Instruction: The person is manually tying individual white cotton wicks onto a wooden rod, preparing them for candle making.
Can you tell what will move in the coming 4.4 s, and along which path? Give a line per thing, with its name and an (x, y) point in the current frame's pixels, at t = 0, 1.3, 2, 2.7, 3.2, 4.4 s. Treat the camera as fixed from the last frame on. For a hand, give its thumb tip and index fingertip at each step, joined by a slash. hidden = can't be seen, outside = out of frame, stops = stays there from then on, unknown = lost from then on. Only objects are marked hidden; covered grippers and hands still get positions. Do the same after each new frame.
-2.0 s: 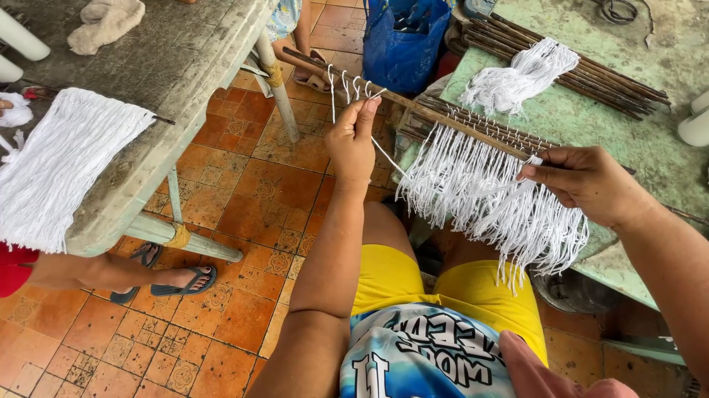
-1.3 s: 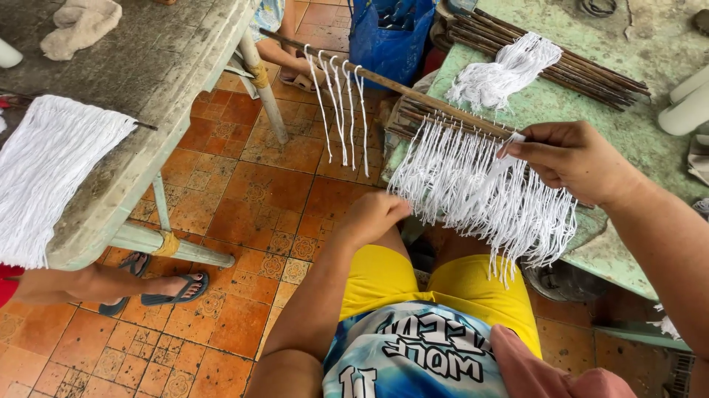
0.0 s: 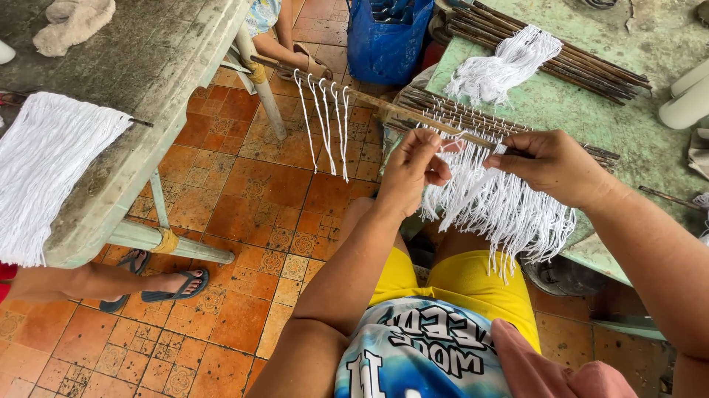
wooden rod with spaced white wicks: (408, 113) (415, 123) (421, 124) (421, 124) (435, 99) (424, 112)
left hand: (436, 141)/(439, 144) (403, 140)/(407, 136) (404, 137)/(385, 114) (390, 126)/(389, 115) (395, 167)/(389, 166) (310, 115)/(306, 72)
right hand: (490, 166)/(493, 170) (500, 176)/(489, 183) (507, 177)/(491, 180) (507, 175)/(491, 180) (522, 146)/(505, 154) (516, 147)/(501, 153)

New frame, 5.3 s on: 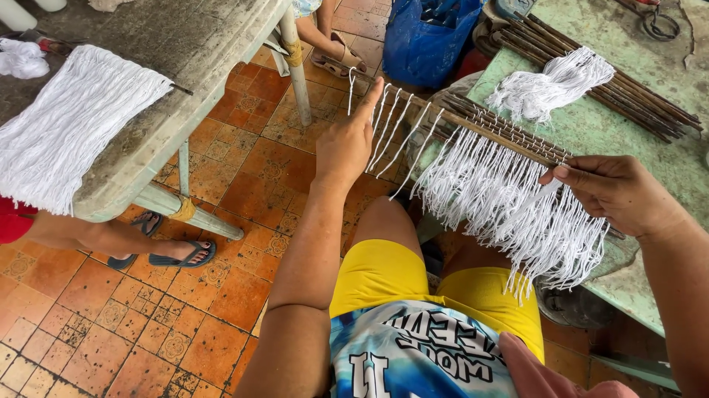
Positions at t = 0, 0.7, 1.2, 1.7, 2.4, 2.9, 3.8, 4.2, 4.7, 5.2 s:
wooden rod with spaced white wicks: (468, 125) (472, 124) (474, 124) (473, 120) (466, 100) (457, 81) (444, 107) (445, 111) (455, 100) (438, 93)
left hand: (368, 126)/(378, 81) (354, 110)/(355, 67) (374, 125)/(388, 82) (400, 128)/(422, 89) (484, 157)/(486, 156) (513, 183)/(515, 165) (432, 133)/(434, 130) (416, 126)/(418, 125) (433, 197)/(435, 192) (520, 194)/(520, 179)
right hand: (560, 175)/(543, 179) (564, 176)/(546, 181) (566, 176)/(548, 181) (567, 174)/(548, 179) (555, 161)/(537, 168) (529, 159)/(545, 168) (519, 173)/(539, 183) (521, 175)/(543, 185) (534, 168)/(540, 172) (528, 174)/(537, 184)

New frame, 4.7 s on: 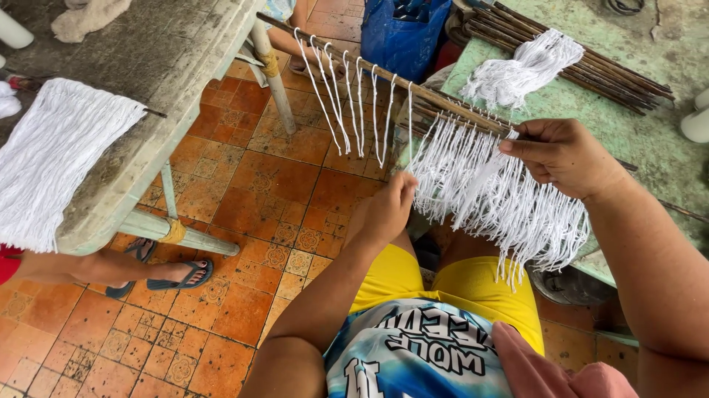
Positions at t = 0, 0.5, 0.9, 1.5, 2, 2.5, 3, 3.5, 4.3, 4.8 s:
wooden rod with spaced white wicks: (421, 93) (402, 88) (410, 108) (413, 105) (409, 98) (404, 108) (418, 97) (421, 95) (433, 84) (420, 91)
left hand: (413, 189)/(415, 184) (491, 178)/(491, 163) (442, 145)/(446, 144) (403, 189)/(405, 187) (469, 198)/(473, 172) (464, 174)/(465, 168) (461, 174)/(467, 169) (477, 167)/(490, 183) (429, 259)/(426, 253) (495, 165)/(493, 162)
right hand: (505, 151)/(511, 154) (499, 158)/(509, 166) (493, 170)/(517, 182) (498, 175)/(514, 190) (495, 177)/(511, 190) (491, 183)/(510, 196) (494, 173)/(488, 169) (500, 173)/(499, 177) (531, 143)/(526, 147) (509, 156)/(515, 162)

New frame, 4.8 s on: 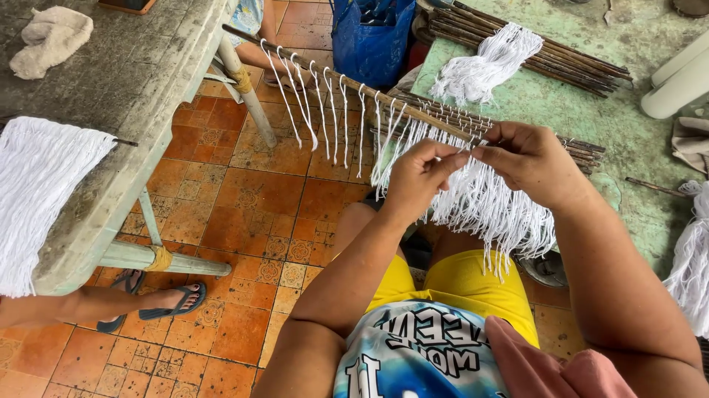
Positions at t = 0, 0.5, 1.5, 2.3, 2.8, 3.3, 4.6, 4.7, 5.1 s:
wooden rod with spaced white wicks: (382, 98) (371, 82) (382, 80) (379, 91) (384, 102) (382, 111) (364, 124) (361, 122) (365, 126)
left hand: (462, 163)/(460, 161) (417, 188)/(414, 193) (461, 169)/(466, 165) (419, 162)/(423, 156) (399, 225)/(400, 221) (447, 181)/(472, 136) (460, 146)/(458, 139) (456, 139)/(454, 136) (456, 136)/(462, 131)
right hand: (475, 154)/(482, 158) (488, 152)/(497, 152) (480, 150)/(492, 155) (482, 153)/(497, 161) (490, 149)/(490, 155) (480, 157)/(484, 162) (481, 163)/(485, 165) (494, 160)/(491, 155) (478, 152)/(480, 135)

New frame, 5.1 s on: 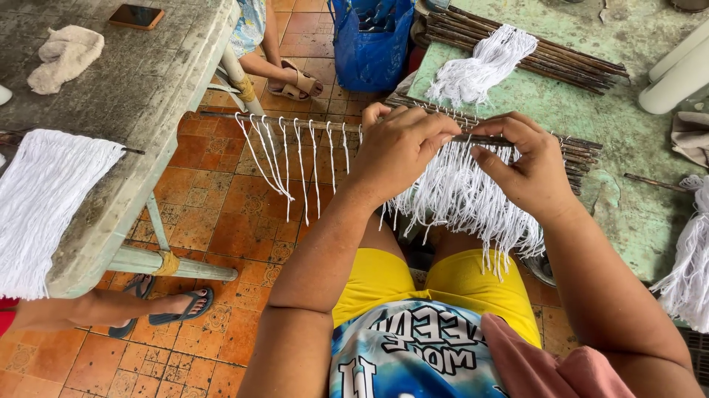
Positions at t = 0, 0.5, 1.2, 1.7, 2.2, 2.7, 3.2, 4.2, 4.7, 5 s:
wooden rod with spaced white wicks: (361, 128) (356, 119) (344, 107) (370, 122) (378, 119) (386, 108) (402, 103) (504, 168) (483, 148) (482, 151)
left hand: (449, 135)/(455, 130) (447, 123)/(453, 117) (431, 117)/(442, 108) (450, 138)/(459, 121) (465, 147)/(491, 130) (416, 125)/(453, 111) (331, 88)/(321, 56) (357, 131)/(357, 124) (383, 121)/(384, 121) (384, 115)/(377, 104)
right hand: (472, 151)/(474, 133) (466, 150)/(465, 138) (519, 144)/(531, 99) (491, 148)/(496, 143) (494, 149)/(497, 144) (513, 145)/(513, 149) (550, 138)/(548, 149) (632, 200)/(643, 190) (572, 166)/(573, 162) (571, 161)/(567, 157)

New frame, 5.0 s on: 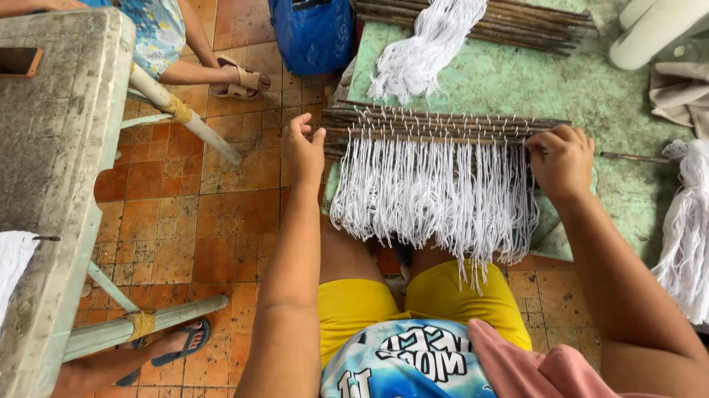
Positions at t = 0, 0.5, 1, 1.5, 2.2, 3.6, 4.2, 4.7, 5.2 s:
wooden rod with bunched white wicks: hidden hidden hidden (479, 5) outside (322, 70) (246, 132) (223, 188) (261, 188)
loose bundle of white cotton wicks: (425, 48) (425, 48) (425, 48) (425, 48) (441, 45) (402, 31) (341, 81) stops
left hand: (319, 129)/(309, 118) (442, 136)/(424, 102) (435, 45)/(431, 26) outside outside (240, 224)/(251, 203) (309, 213)/(293, 185) (195, 196)/(243, 151) (294, 210)/(320, 223)
right hand: (533, 143)/(528, 139) (440, 138)/(449, 110) (439, 134)/(449, 107) (442, 139)/(454, 110) (444, 149)/(456, 121) (423, 24)/outside (321, 245)/(312, 233) (385, 232)/(388, 216) (400, 203)/(399, 181)

